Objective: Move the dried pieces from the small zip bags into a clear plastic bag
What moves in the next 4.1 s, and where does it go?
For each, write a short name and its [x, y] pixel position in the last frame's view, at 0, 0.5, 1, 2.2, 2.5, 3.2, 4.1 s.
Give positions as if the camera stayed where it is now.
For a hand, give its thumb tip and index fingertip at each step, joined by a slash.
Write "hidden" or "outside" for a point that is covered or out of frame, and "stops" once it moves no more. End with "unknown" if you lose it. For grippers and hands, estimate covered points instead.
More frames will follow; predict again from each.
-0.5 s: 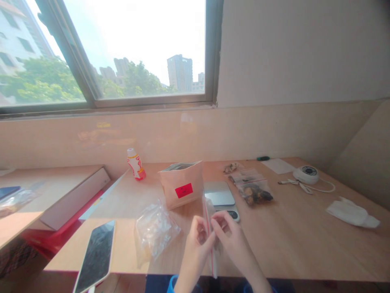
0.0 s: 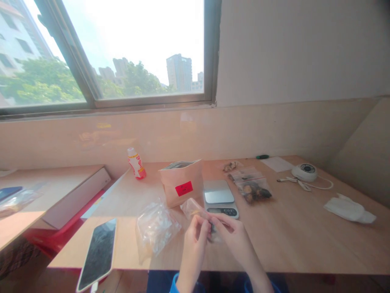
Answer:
small zip bag with red seal: [203, 220] [203, 222] [218, 215] [190, 205] [187, 201] [185, 200] hidden
bunch of brown dried pieces: hidden hidden hidden [189, 206] [190, 198] [191, 183] [185, 154]
left hand: [208, 220]/[209, 231] [209, 222]/[211, 232] [208, 224]/[207, 240] [194, 213]/[196, 204] [190, 210]/[190, 200] [186, 210]/[183, 196] unknown
right hand: [211, 219]/[205, 217] [213, 223]/[207, 222] [233, 199]/[230, 200] [192, 210]/[188, 206] [191, 203]/[191, 205] [189, 187]/[188, 184] [185, 153]/[187, 149]

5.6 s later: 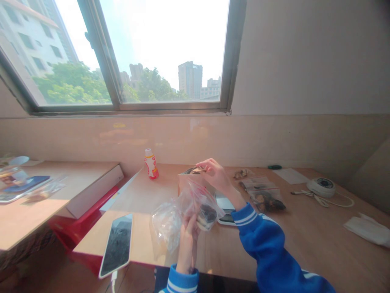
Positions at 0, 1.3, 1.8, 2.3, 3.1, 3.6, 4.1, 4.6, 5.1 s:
small zip bag with red seal: [199, 206] [197, 202] [206, 199] [207, 200] [204, 200] [184, 197] [184, 196] [201, 202] [193, 200]
dark dried slice: [208, 213] [207, 209] [213, 212] [213, 206] [215, 198] [203, 161] hidden hidden hidden
pale round dried piece: [203, 223] [202, 219] [204, 213] [201, 211] [202, 212] [188, 210] [186, 208] [193, 209] [198, 202]
left hand: [196, 213]/[195, 205] [198, 218]/[191, 201] [207, 214]/[203, 202] [200, 212]/[198, 203] [199, 214]/[199, 203] [184, 214]/[182, 208] [182, 213]/[180, 201] [194, 216]/[190, 203] [189, 213]/[187, 208]
right hand: [200, 170]/[197, 168] [209, 169]/[204, 165] [210, 199]/[208, 199] unknown

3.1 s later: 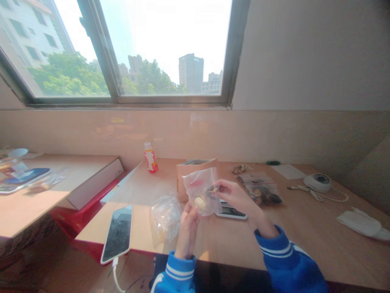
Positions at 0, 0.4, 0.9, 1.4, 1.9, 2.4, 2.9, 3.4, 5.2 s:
small zip bag with red seal: [202, 192] [183, 189] [183, 188] [200, 194] [191, 192] [159, 195] [191, 190] [202, 210] hidden
small zip bag with red seal: [264, 193] [264, 193] [264, 193] [264, 193] [264, 193] [264, 193] [264, 193] [264, 193] [274, 194]
dark dried slice: [213, 190] [202, 154] hidden hidden hidden hidden hidden hidden hidden
pale round dried piece: [200, 203] [186, 202] [184, 200] [191, 201] [196, 194] [194, 158] hidden hidden hidden
left hand: [197, 206]/[197, 196] [182, 206]/[181, 200] [180, 205]/[179, 194] [192, 207]/[189, 195] [187, 205]/[185, 200] [151, 208]/[155, 205] [191, 210]/[189, 206] [188, 206]/[189, 201] unknown
right hand: [211, 194]/[209, 189] [201, 156]/[202, 150] [205, 165]/[197, 163] [192, 202]/[188, 199] [198, 198]/[200, 192] [198, 157]/[197, 151] [206, 188]/[202, 179] [207, 208]/[210, 198] [264, 204]/[263, 194]

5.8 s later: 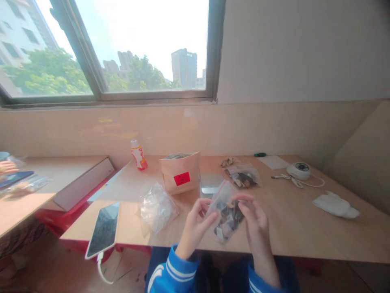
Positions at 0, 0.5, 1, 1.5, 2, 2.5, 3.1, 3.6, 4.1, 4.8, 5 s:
small zip bag with red seal: [227, 213] [202, 201] [198, 204] [218, 209] [218, 207] [208, 205] [208, 209] [208, 209] [191, 204] [156, 196] [160, 197]
dark and tan dried pieces: hidden hidden hidden hidden hidden hidden hidden [213, 203] [209, 198] [174, 158] hidden
bunch of black and orange dried pieces: hidden hidden hidden hidden hidden hidden hidden hidden [189, 219] [159, 208] [163, 209]
left hand: [217, 213]/[214, 207] [215, 215]/[213, 207] [204, 204]/[207, 211] [208, 213]/[211, 226] [209, 216]/[211, 202] [200, 210]/[205, 198] [200, 207]/[204, 201] [203, 211]/[209, 203] [186, 206]/[193, 198] [149, 199]/[157, 191] [152, 199]/[160, 191]
right hand: [238, 201]/[237, 198] [205, 204]/[205, 205] [206, 208]/[203, 209] [233, 198]/[233, 202] [236, 196]/[234, 198] [221, 208]/[217, 200] [221, 208]/[220, 196] [208, 213]/[208, 197] [205, 205]/[209, 193] [176, 161]/[172, 156] [182, 161]/[178, 151]

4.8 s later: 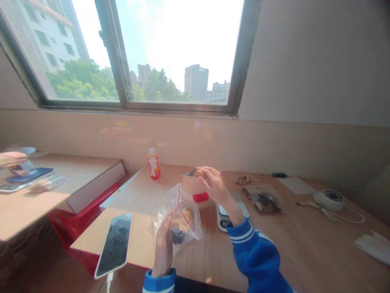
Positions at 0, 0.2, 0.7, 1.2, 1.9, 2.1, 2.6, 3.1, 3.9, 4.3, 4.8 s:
small zip bag with red seal: [181, 216] [185, 217] [196, 209] [198, 210] [197, 212] [198, 214] [196, 210] [191, 211] [184, 215] [186, 213] [197, 212]
bunch of black and orange dried pieces: [180, 228] [184, 230] [198, 225] [199, 222] [203, 219] [205, 220] [213, 208] [217, 177] [201, 171] hidden hidden
left hand: [171, 216]/[177, 208] [174, 217]/[180, 208] [192, 233]/[189, 203] [197, 229]/[191, 202] [199, 226]/[193, 205] [199, 227]/[195, 208] [198, 224]/[192, 206] [190, 223]/[185, 206] [184, 226]/[178, 210] [185, 225]/[180, 209] [194, 228]/[185, 206]
right hand: [201, 177]/[196, 170] [207, 177]/[203, 166] [217, 189]/[206, 188] [211, 225]/[201, 215] [205, 222]/[200, 211] [205, 226]/[199, 213] [212, 211]/[211, 200] [221, 179]/[222, 171] [205, 174]/[205, 164] [208, 179]/[203, 178] [200, 227]/[200, 226]

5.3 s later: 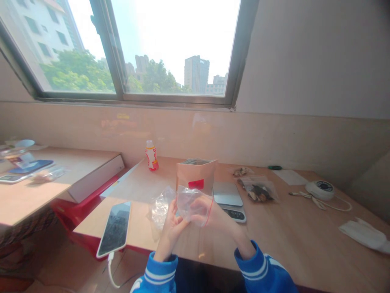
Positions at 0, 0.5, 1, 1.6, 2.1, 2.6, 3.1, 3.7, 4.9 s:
small zip bag with red seal: [194, 207] [181, 198] [191, 201] [226, 215] [220, 224] [213, 212] [171, 209] [170, 211] [171, 213]
small zip bag with red seal: [258, 190] [258, 190] [258, 190] [258, 190] [258, 190] [258, 190] [262, 191] [309, 227] [210, 210]
small dark dried piece: [186, 215] [211, 159] hidden hidden hidden hidden hidden hidden hidden
left hand: [191, 215]/[183, 195] [179, 210]/[175, 199] [187, 210]/[184, 201] [212, 223]/[211, 206] [204, 203]/[202, 202] [209, 214]/[202, 206] [172, 210]/[166, 205] [169, 206]/[168, 201] [222, 222]/[214, 229]
right hand: [190, 217]/[189, 213] [216, 162]/[216, 161] [222, 176]/[216, 171] [237, 207]/[235, 207] [228, 215]/[226, 214] [230, 206]/[226, 200] [249, 199]/[245, 195] [318, 230]/[320, 222] [217, 212]/[214, 214]

